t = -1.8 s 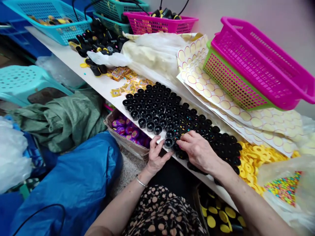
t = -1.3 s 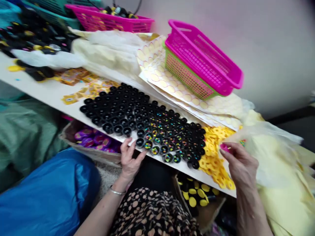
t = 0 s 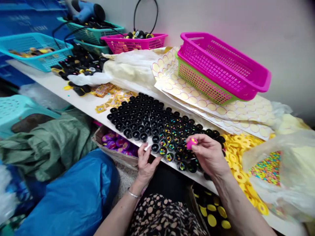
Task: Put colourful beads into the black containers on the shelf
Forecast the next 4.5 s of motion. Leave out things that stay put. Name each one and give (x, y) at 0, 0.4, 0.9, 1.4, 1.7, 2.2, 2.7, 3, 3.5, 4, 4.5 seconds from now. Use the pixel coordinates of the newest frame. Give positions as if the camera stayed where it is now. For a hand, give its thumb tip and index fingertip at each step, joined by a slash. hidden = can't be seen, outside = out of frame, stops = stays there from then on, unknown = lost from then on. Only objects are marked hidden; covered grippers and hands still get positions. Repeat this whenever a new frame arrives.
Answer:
small pink scoop cap: (191, 144) (268, 155) (249, 156) (159, 145) (197, 152) (261, 162) (266, 161) (268, 160) (262, 152) (269, 167) (216, 152)
right hand: (191, 147)/(193, 140) (267, 156)/(271, 155) (247, 158)/(254, 155) (160, 147)/(155, 146) (158, 149)/(156, 150) (254, 162)/(259, 158) (248, 161)/(246, 159) (265, 162)/(270, 159) (257, 155)/(260, 151) (257, 164)/(263, 161) (213, 156)/(214, 149)

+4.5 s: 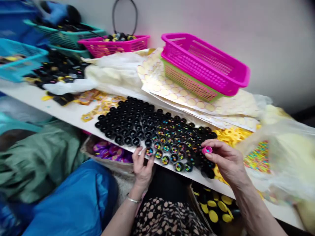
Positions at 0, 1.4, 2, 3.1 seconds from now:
small pink scoop cap: (207, 151) (260, 156) (257, 155) (220, 150)
right hand: (205, 155)/(205, 148) (253, 156)/(252, 152) (254, 157)/(256, 153) (217, 154)/(218, 145)

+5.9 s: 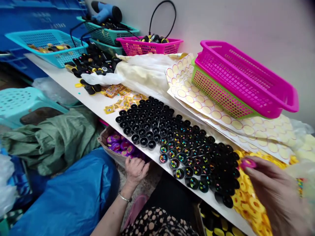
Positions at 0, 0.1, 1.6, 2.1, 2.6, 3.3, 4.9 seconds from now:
small pink scoop cap: (248, 164) (206, 147) hidden (281, 184) (302, 193) (183, 125) (287, 192)
left hand: (148, 163)/(146, 163) (147, 162)/(146, 163) (147, 136)/(143, 130) unknown
right hand: (245, 168)/(249, 159) (205, 150)/(207, 144) (276, 181)/(274, 184) (275, 181)/(273, 180) (301, 197)/(303, 192) (183, 126)/(180, 127) (283, 192)/(281, 186)

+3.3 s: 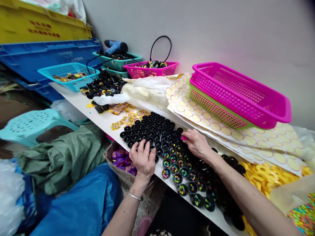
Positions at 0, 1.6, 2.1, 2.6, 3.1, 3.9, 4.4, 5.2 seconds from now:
small pink scoop cap: (184, 138) (306, 210) (279, 184) (265, 176) (252, 168) (193, 136) (220, 144) (260, 169)
right hand: (184, 139)/(182, 140) (301, 210)/(298, 203) (287, 192)/(291, 183) (283, 204)/(287, 205) (247, 169)/(252, 162) (194, 136)/(192, 137) (217, 145)/(217, 141) (253, 169)/(256, 161)

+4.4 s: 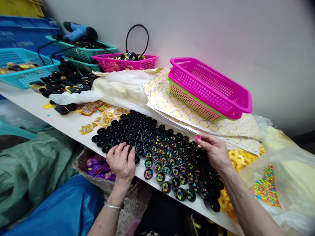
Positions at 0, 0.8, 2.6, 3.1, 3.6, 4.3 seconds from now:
small pink scoop cap: (198, 138) (231, 157) hidden (262, 180) (215, 150) (166, 131)
right hand: (196, 140)/(196, 136) (225, 158)/(227, 151) unknown

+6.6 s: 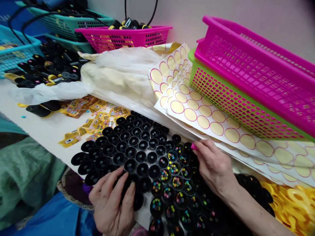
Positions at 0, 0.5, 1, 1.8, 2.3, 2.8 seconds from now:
small pink scoop cap: (194, 147) (220, 157) outside hidden hidden hidden
small bunch of yellow beads: hidden (217, 155) outside hidden hidden hidden
left hand: (130, 184)/(128, 176) (129, 182)/(127, 175) (130, 180)/(127, 167) unknown
right hand: (199, 152)/(189, 146) (220, 163)/(218, 150) outside unknown

